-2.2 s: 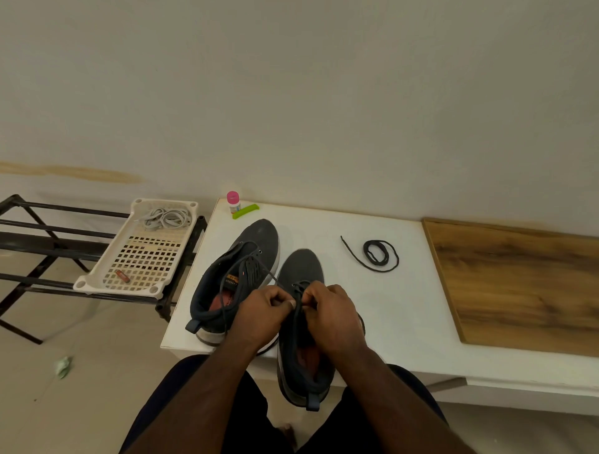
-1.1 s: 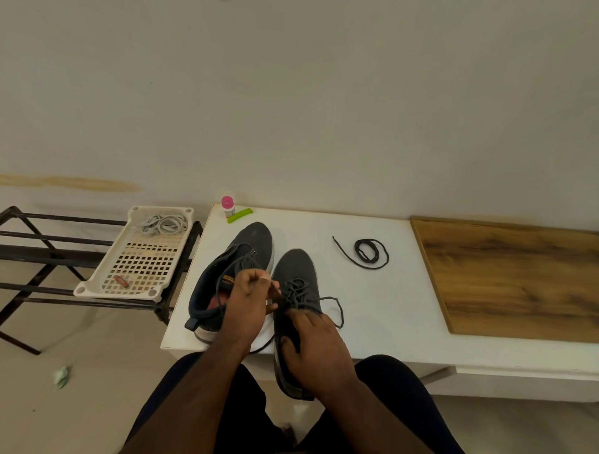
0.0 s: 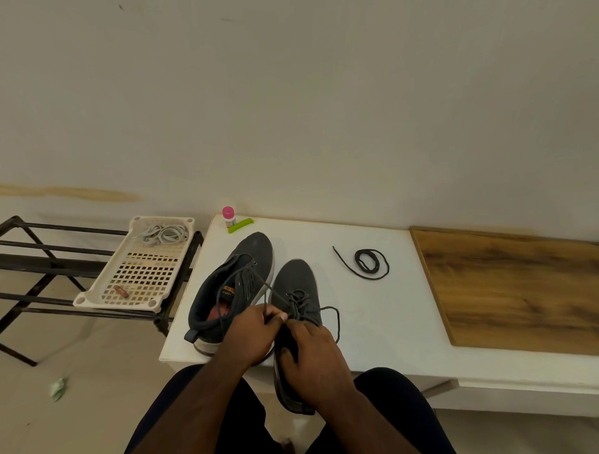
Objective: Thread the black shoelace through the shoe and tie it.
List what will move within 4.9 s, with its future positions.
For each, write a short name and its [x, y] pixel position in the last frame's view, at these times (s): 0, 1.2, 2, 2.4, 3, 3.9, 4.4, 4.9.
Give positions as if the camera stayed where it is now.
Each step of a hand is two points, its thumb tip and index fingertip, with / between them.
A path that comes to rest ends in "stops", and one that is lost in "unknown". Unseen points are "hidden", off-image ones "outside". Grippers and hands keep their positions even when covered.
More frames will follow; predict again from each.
left hand: [283, 314]/[285, 323] [266, 286]/[262, 306] [266, 352]/[265, 342] [266, 306]/[265, 301] [286, 310]/[288, 316] [256, 281]/[267, 272] [305, 278]/[320, 276] [306, 311]/[308, 315]
right hand: [283, 344]/[280, 323] [283, 343]/[281, 316] [283, 344]/[281, 315] [284, 343]/[281, 314] [284, 343]/[280, 318] [319, 325]/[321, 313] [312, 319]/[312, 319] [318, 319]/[314, 316]

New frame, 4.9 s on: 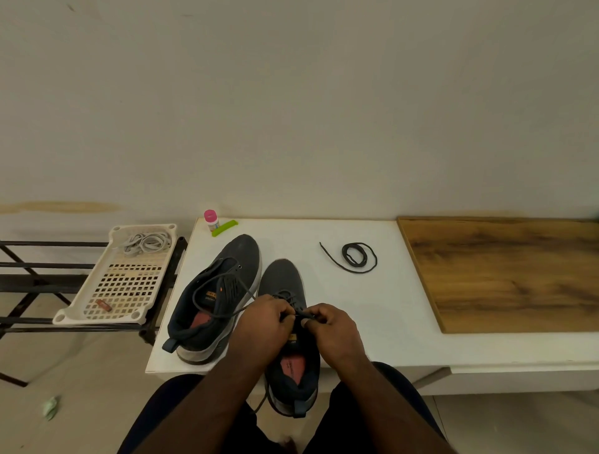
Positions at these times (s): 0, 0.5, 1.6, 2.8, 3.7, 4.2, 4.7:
black shoelace: [285, 302] [284, 301] [284, 303] [283, 304] [283, 303] [295, 306] [300, 306]
left hand: [291, 312]/[294, 316] [290, 314]/[290, 326] [289, 318]/[295, 321] [287, 317]/[292, 325] [289, 324]/[303, 308] [291, 330]/[307, 312] [285, 332]/[305, 315]
right hand: [305, 318]/[300, 315] [304, 318]/[298, 314] [303, 319]/[298, 314] [308, 318]/[299, 313] [304, 308]/[300, 311] [301, 303]/[302, 303] [306, 304]/[302, 306]

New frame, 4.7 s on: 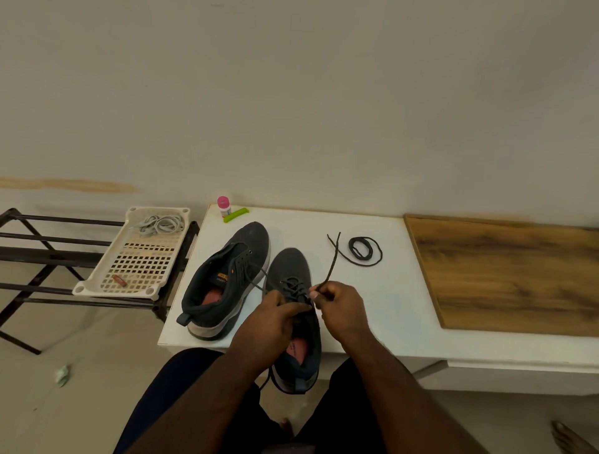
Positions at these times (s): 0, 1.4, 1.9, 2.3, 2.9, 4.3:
black shoelace: [307, 291] [305, 296] [307, 296] [306, 295] [306, 297] [294, 288]
left hand: [292, 315]/[311, 300] [278, 304]/[276, 304] [277, 297]/[282, 294] [270, 299]/[273, 304] [268, 294]/[267, 301] [319, 289]/[328, 302]
right hand: [313, 290]/[309, 291] [332, 291]/[331, 293] [322, 295]/[324, 291] [321, 296]/[325, 291] [327, 301]/[334, 294] [300, 254]/[285, 261]

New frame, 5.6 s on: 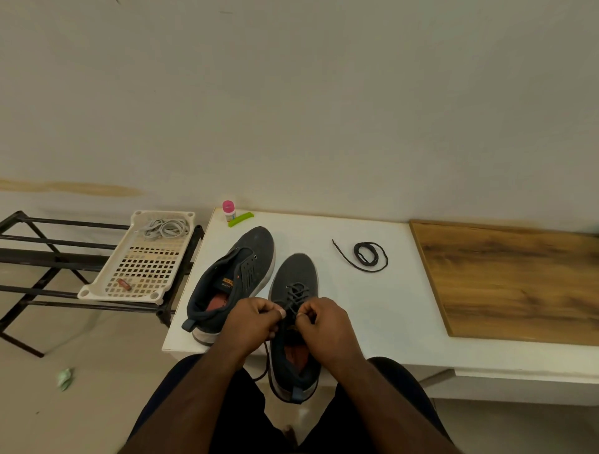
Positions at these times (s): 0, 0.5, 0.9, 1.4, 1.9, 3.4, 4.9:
black shoelace: [295, 302] [295, 303] [294, 299] [288, 303] [284, 304] [266, 303] [295, 300]
left hand: [280, 312]/[282, 319] [280, 312]/[283, 317] [278, 313]/[282, 311] [250, 274]/[261, 276] [245, 280]/[247, 291] [275, 257]/[279, 244] [291, 309]/[298, 308]
right hand: [301, 314]/[299, 322] [295, 315]/[292, 320] [293, 309]/[290, 312] [279, 342]/[274, 324] [280, 346]/[278, 330] [268, 291]/[269, 281] [304, 325]/[306, 323]

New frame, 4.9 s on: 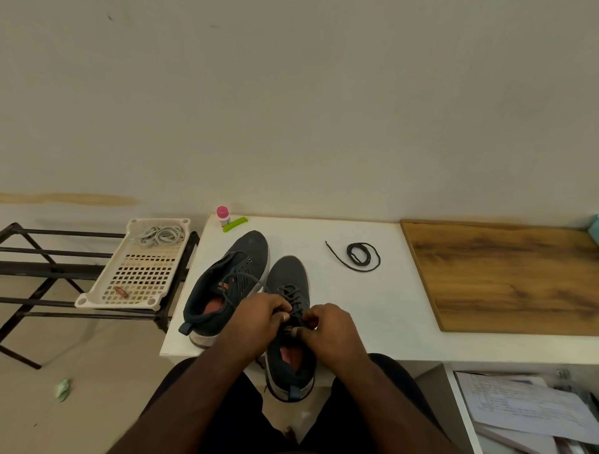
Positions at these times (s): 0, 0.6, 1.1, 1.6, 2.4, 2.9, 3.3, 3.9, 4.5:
dark grey sneaker: [226, 287] [226, 287] [226, 287] [226, 287] [226, 287] [226, 287] [226, 287] [226, 287] [216, 276]
black shoelace: [289, 301] [288, 299] [289, 299] [290, 299] [292, 299] [296, 303] [315, 309] [295, 306] [293, 299]
left hand: [286, 309]/[292, 309] [291, 313]/[292, 316] [292, 314]/[294, 317] [293, 318]/[297, 319] [292, 324]/[292, 313] [290, 320]/[273, 305] [289, 321]/[271, 307] [265, 342]/[267, 326] [277, 252]/[291, 240]
right hand: [298, 324]/[300, 323] [305, 322]/[304, 322] [306, 322]/[303, 322] [311, 319]/[303, 317] [318, 311]/[310, 312] [309, 320]/[308, 319] [379, 275]/[373, 275] [321, 301]/[320, 288] [292, 327]/[300, 302]

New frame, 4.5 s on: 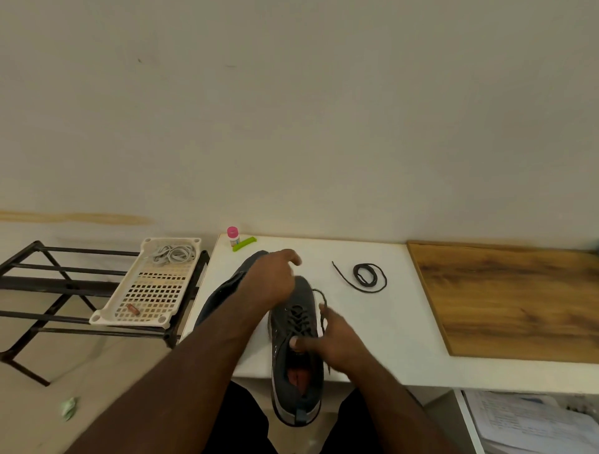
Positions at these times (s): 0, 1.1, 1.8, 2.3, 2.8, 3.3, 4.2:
dark grey sneaker: [297, 347] [221, 338] [227, 307] stops
dark grey sneaker: [227, 295] [232, 258] [308, 320] [310, 319] [304, 341] [303, 347] [304, 349]
black shoelace: [299, 319] hidden [234, 282] stops
coiled black shoelace: [365, 276] [365, 276] [365, 276] [365, 273] [354, 277] [355, 280] [352, 285]
left hand: [285, 272]/[298, 261] [203, 256]/[208, 250] [299, 329]/[290, 319] [306, 313]/[292, 305] [299, 339]/[284, 331] [296, 305]/[301, 299] [306, 311]/[309, 308]
right hand: [298, 347]/[307, 322] [253, 301]/[249, 287] [327, 308]/[324, 319] [342, 282]/[346, 276] [331, 287]/[328, 287] [326, 298]/[324, 301] [326, 312]/[322, 316]

